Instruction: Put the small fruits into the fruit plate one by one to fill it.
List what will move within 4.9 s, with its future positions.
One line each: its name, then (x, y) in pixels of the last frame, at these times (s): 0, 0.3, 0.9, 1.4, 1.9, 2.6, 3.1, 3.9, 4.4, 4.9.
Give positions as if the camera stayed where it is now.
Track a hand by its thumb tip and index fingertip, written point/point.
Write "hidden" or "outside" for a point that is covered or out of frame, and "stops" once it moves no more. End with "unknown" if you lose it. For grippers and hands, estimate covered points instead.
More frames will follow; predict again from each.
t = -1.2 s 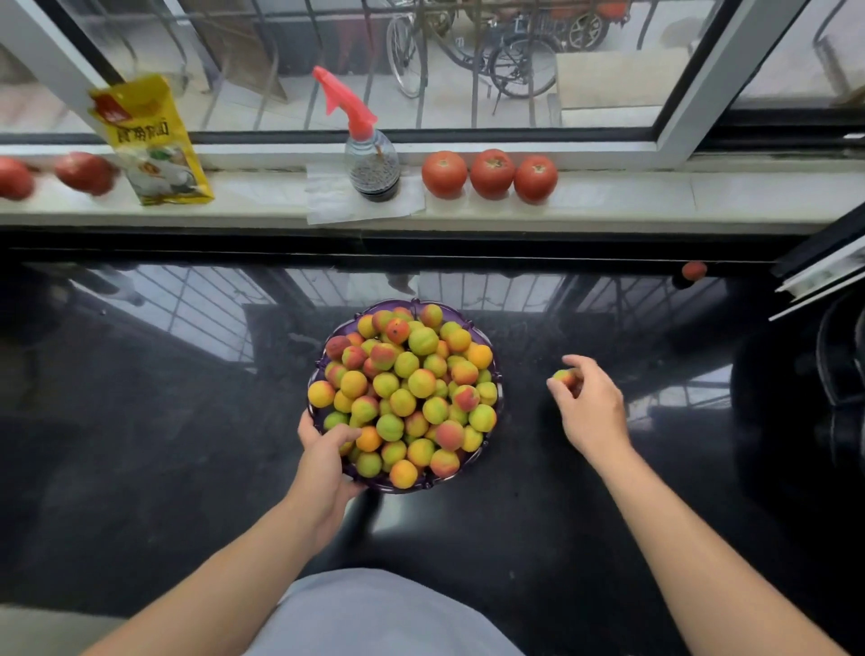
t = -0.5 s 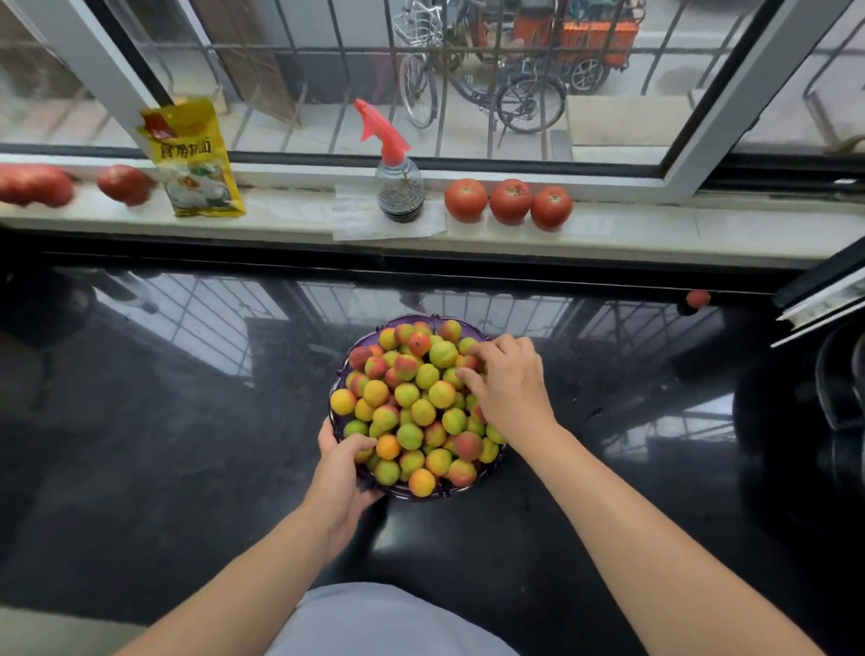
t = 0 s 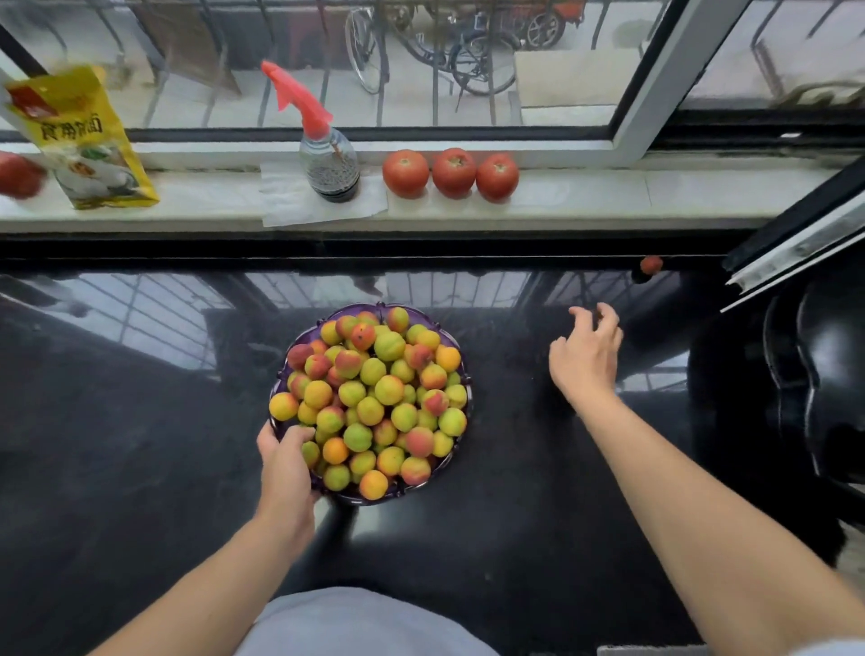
small red-orange apricot: (651, 265) (648, 265) (642, 264) (591, 274) (509, 284) (385, 495) (342, 477) (350, 475) stops
left hand: (311, 431)/(292, 404) (315, 426)/(287, 404) (311, 429)/(290, 402) (311, 427)/(286, 405) (307, 428)/(292, 403) (287, 457)/(314, 446) (259, 472)/(260, 444) (341, 367)/(337, 316) (372, 386)/(380, 333) (372, 422)/(380, 392)
right hand: (569, 342)/(574, 315) (609, 287)/(627, 254) (606, 308)/(616, 276) (576, 347)/(576, 336) (507, 293)/(513, 275) (377, 512)/(390, 482) (337, 499)/(350, 453) (390, 375)/(407, 331) (395, 368)/(403, 328) (410, 367)/(413, 330)

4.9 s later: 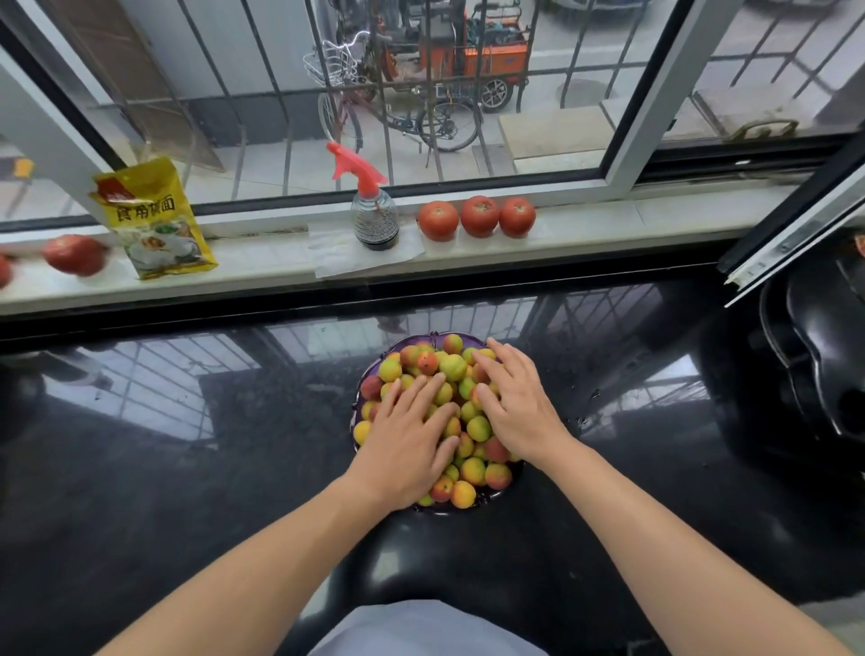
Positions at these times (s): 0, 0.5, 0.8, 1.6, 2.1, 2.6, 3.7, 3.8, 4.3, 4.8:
purple fruit plate filled with small fruits: (441, 421) (441, 421) (441, 421) (441, 421) (441, 421) (441, 421) (441, 421) (441, 421) (436, 426) (238, 494)
left hand: (455, 435)/(450, 410) (411, 450)/(405, 418) (389, 468)/(385, 434) (430, 485)/(432, 450) (441, 446)/(438, 396) (418, 394)/(403, 351) (396, 411)/(362, 386) (395, 410)/(363, 383) (322, 404)/(380, 412) (84, 480)/(175, 483)
right hand: (481, 381)/(475, 350) (481, 415)/(478, 378) (480, 410)/(481, 384) (470, 386)/(462, 363) (443, 346)/(435, 326) (465, 359)/(464, 329) (425, 355)/(423, 320) (425, 352)/(425, 319) (541, 411)/(491, 413) (334, 467)/(299, 476)

